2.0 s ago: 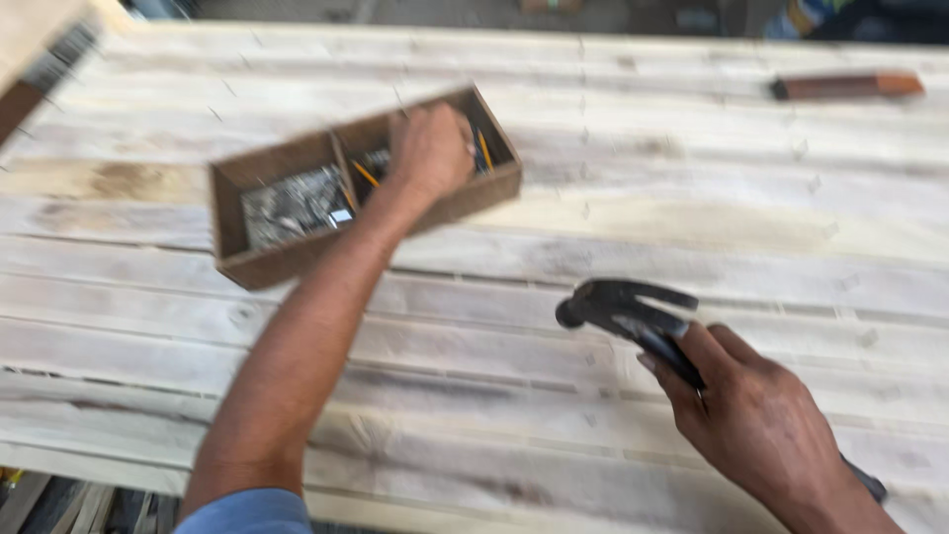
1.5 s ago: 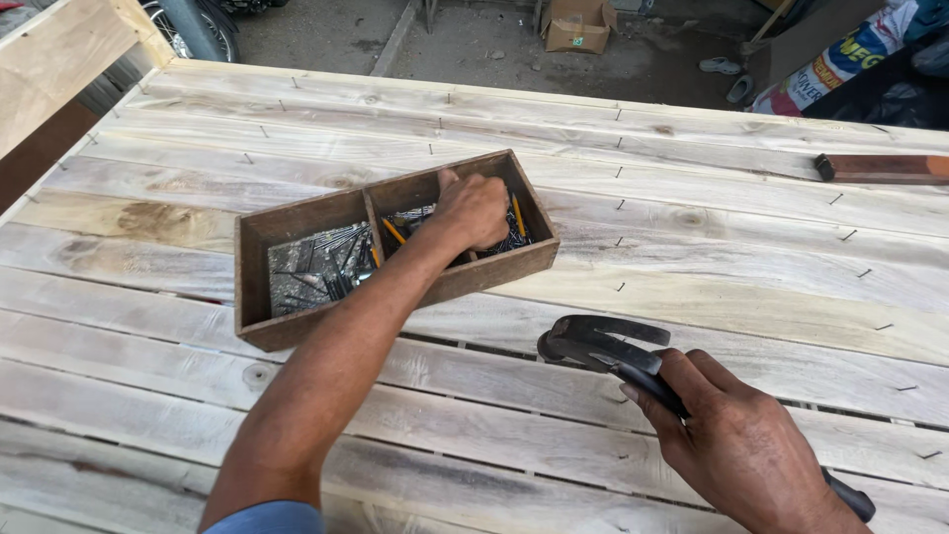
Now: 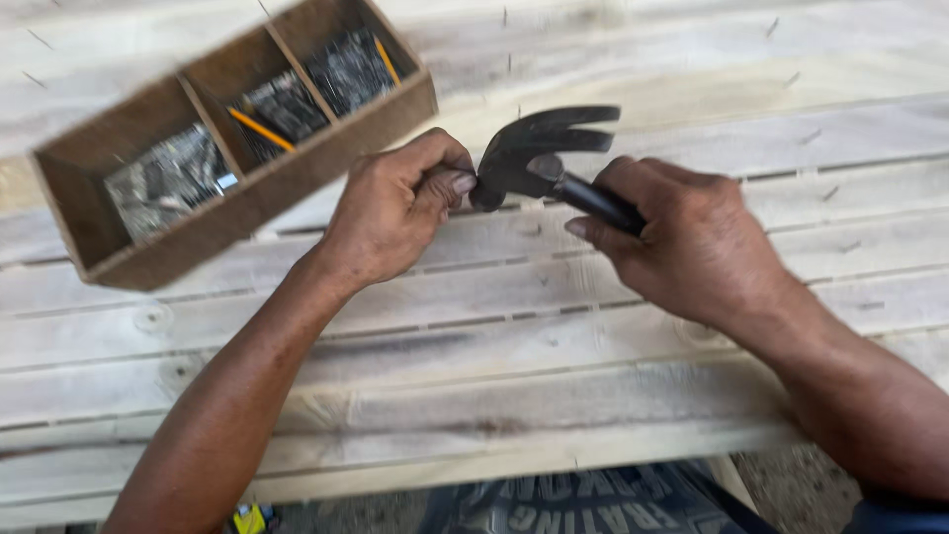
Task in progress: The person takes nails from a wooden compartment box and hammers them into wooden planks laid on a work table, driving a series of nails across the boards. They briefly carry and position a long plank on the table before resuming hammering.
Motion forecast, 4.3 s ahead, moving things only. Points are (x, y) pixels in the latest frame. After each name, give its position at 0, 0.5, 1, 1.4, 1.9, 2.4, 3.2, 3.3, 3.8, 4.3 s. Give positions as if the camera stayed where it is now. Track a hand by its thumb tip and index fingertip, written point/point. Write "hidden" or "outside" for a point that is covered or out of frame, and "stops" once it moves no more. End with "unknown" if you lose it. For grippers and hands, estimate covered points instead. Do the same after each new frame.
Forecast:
black claw hammer: (571, 185) (671, 323) (685, 363) (709, 391) (720, 402) (686, 393) (838, 402) (835, 423) (772, 406) (660, 408)
small steel nail: hidden (540, 357) (557, 395) (559, 393) (556, 394) (557, 393) (563, 403) stops
left hand: (466, 185)/(464, 185) (537, 351)/(554, 347) (539, 394)/(561, 390) (544, 397)/(560, 389) (555, 396)/(562, 395) (556, 392)/(556, 399) (570, 439)/(525, 364) (586, 474)/(513, 369) (597, 474)/(516, 375) (595, 476)/(515, 376)
right hand: (582, 223)/(611, 222) (668, 358)/(677, 309) (685, 403)/(683, 350) (705, 426)/(709, 379) (728, 432)/(738, 419) (732, 428)/(738, 400) (830, 463)/(885, 432) (829, 469)/(923, 467) (725, 430)/(729, 396) (693, 425)/(680, 383)

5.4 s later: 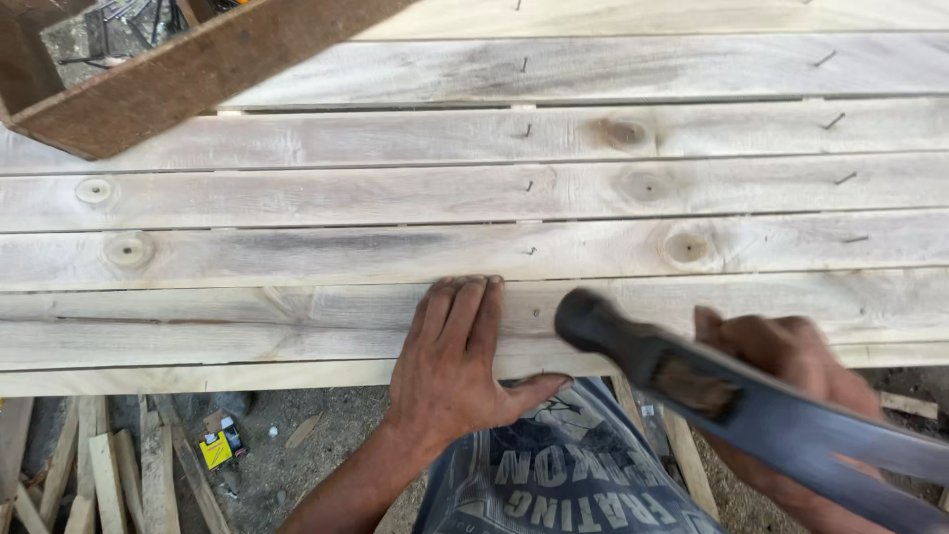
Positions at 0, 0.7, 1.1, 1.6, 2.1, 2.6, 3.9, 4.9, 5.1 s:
black claw hammer: (719, 398) (535, 332) (454, 321) (352, 226) (406, 147) (387, 142) (240, 155) (241, 142) (243, 145)
wooden compartment box: (163, 56) (163, 56) (163, 56) (163, 56) outside (2, 3) outside stops
small steel nail: hidden hidden hidden hidden hidden hidden hidden (90, 77) (101, 114)
left hand: (562, 390)/(490, 288) (501, 361)/(471, 260) (398, 342)/(402, 252) (227, 127)/(264, 109) (318, 26)/outside (148, 85)/(175, 51) (79, 34)/(121, 11) (88, 83)/(56, 88) (81, 119)/(106, 79)
right hand: (691, 357)/(716, 335) (585, 320)/(559, 280) (504, 325)/(476, 254) (364, 262)/(367, 216) (400, 187)/(431, 166) (376, 183)/(409, 167) (246, 198)/(265, 163) (255, 190)/(276, 162) (258, 186)/(279, 167)

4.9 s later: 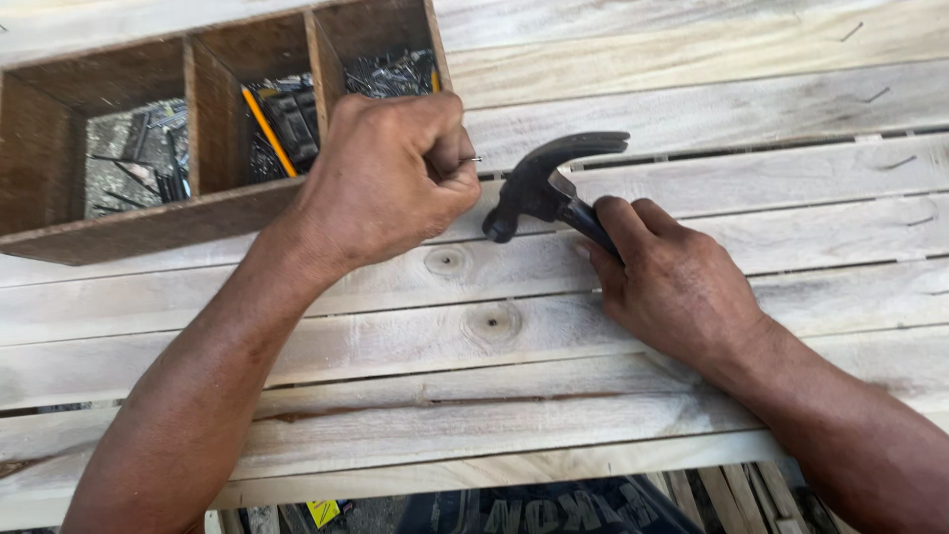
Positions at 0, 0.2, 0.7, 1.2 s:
black claw hammer: (571, 208) (573, 211) (645, 270) (776, 402)
small steel nail: (472, 159) (494, 195) (581, 370) (591, 386)
left hand: (463, 164)/(441, 173) (471, 201)/(510, 160) (585, 377)/(592, 381) (588, 389)/(596, 387)
right hand: (592, 257)/(607, 226) (594, 253)/(609, 231) (695, 302)/(709, 287) (776, 430)/(780, 401)

